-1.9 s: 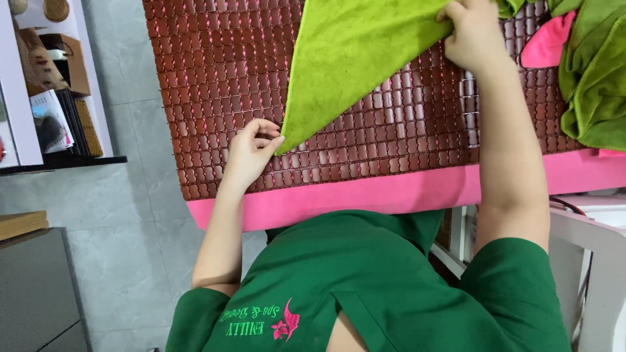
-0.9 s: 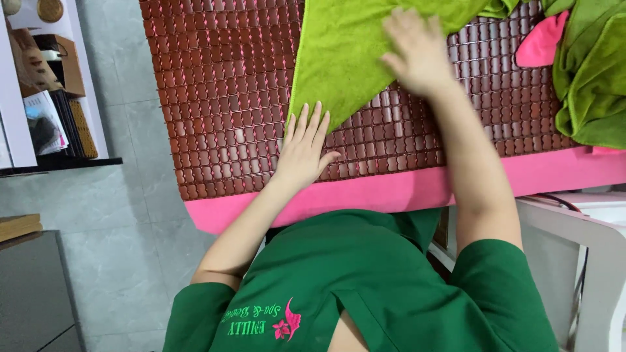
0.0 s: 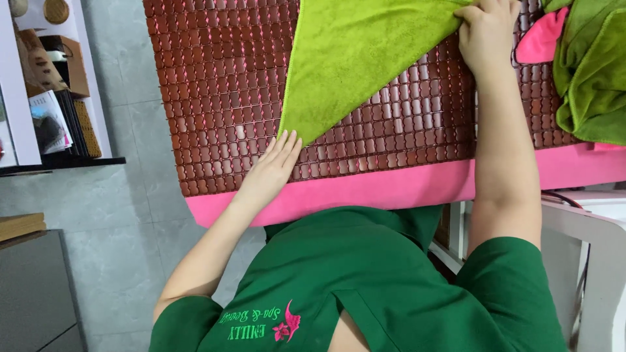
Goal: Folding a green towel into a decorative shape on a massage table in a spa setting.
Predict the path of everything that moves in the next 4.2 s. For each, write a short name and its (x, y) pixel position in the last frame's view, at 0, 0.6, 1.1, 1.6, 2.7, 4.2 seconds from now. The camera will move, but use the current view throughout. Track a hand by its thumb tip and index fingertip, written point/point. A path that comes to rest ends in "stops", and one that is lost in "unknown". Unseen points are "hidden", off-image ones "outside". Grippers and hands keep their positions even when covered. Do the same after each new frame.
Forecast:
green towel: (360, 47) (362, 61) (362, 60) (361, 63) (358, 59) (344, 67)
left hand: (280, 170)/(299, 141) (268, 172)/(266, 159) (268, 171)/(262, 165) (271, 173)/(263, 170) (270, 182)/(258, 176) (297, 158)/(285, 120)
right hand: (469, 19)/(456, 11) (459, 46)/(460, 40) (451, 50)/(453, 45) (377, 28)/(372, 30) unknown

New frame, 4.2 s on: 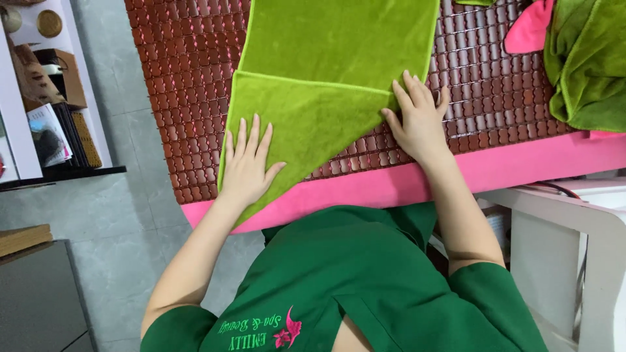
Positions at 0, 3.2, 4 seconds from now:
green towel: (328, 68) (290, 48) (361, 68)
left hand: (286, 162)/(272, 124) (281, 107)/(263, 83) (303, 105)/(304, 64)
right hand: (385, 109)/(394, 83) outside (468, 83)/(467, 75)

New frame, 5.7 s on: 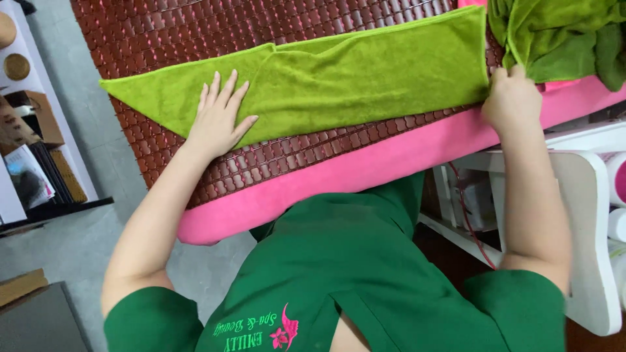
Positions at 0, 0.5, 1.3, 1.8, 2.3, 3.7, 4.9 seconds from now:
green towel: (328, 83) (322, 87) (324, 87) (327, 81) (326, 79) (308, 83) (315, 84)
left hand: (258, 116)/(247, 83) (271, 71)/(263, 57) (266, 67)/(263, 56) (261, 61)/(265, 44) (335, 99)/(323, 64) (102, 91)/(98, 75) (286, 94)/(269, 62)
right hand: (501, 95)/(500, 82) (468, 47)/(479, 37) (474, 60)/(466, 49) (484, 41)/(485, 19) (352, 71)/(354, 43) (434, 38)/(450, 8) (437, 43)/(452, 10)

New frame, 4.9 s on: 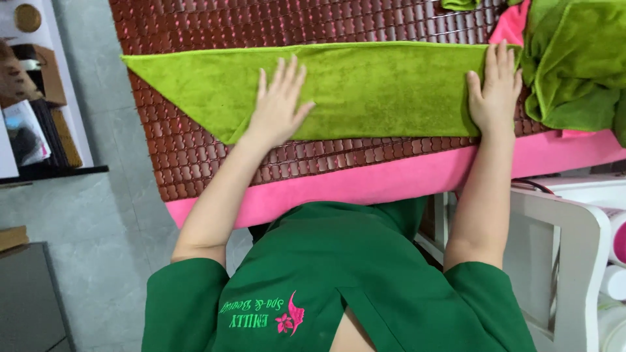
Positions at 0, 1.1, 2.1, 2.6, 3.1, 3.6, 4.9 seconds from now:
green towel: (342, 93) (343, 90) (346, 93) (358, 114) (351, 68) (351, 80) (352, 87)
left hand: (313, 99)/(301, 63) (269, 88)/(264, 57) (232, 138)/(244, 132) (204, 113)/(207, 108) (212, 59)/(215, 56) (166, 113)/(167, 93) (241, 134)/(243, 129)
right hand: (471, 73)/(492, 42) (405, 73)/(422, 39) (507, 142)/(503, 133) (577, 114)/(582, 110) (513, 49)/(527, 33) (513, 99)/(514, 80) (524, 102)/(535, 93)

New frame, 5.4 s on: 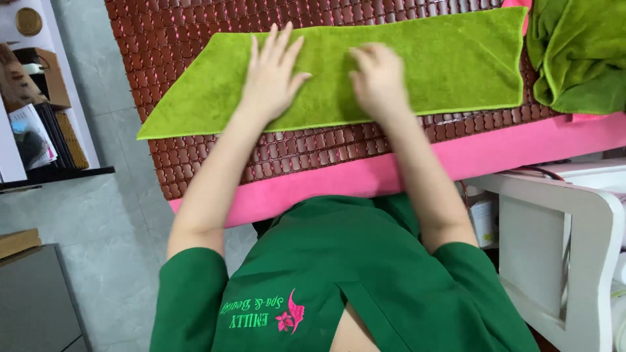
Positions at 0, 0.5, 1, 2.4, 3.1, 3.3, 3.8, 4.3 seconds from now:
left hand: (308, 73)/(299, 42) (314, 78)/(301, 39) (315, 78)/(302, 38) (145, 124)/(140, 118) (219, 34)/(199, 43) (274, 45)/(268, 30) (334, 80)/(328, 46) (326, 82)/(320, 48)
right hand: (367, 70)/(368, 62) (491, 25)/(486, 15) (521, 17)/outside (478, 38)/(498, 10) (479, 36)/(499, 7) (452, 41)/(467, 6) (428, 45)/(445, 12) (502, 56)/(525, 34)

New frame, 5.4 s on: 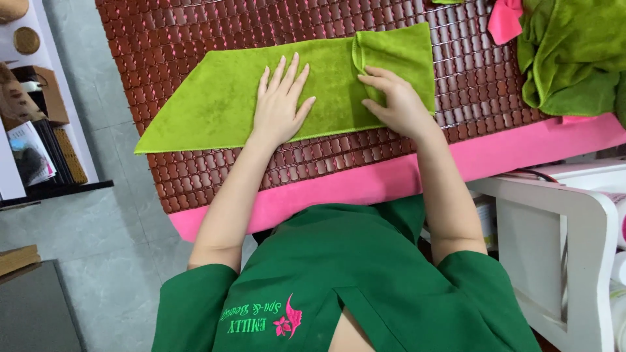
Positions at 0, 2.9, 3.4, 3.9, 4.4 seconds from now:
green towel: (323, 90) (353, 49) (349, 61) stops
right hand: (370, 100)/(360, 73) (398, 124)/(395, 116) (395, 122)/(395, 116) (392, 87)/(400, 83) (399, 43)/(394, 38)

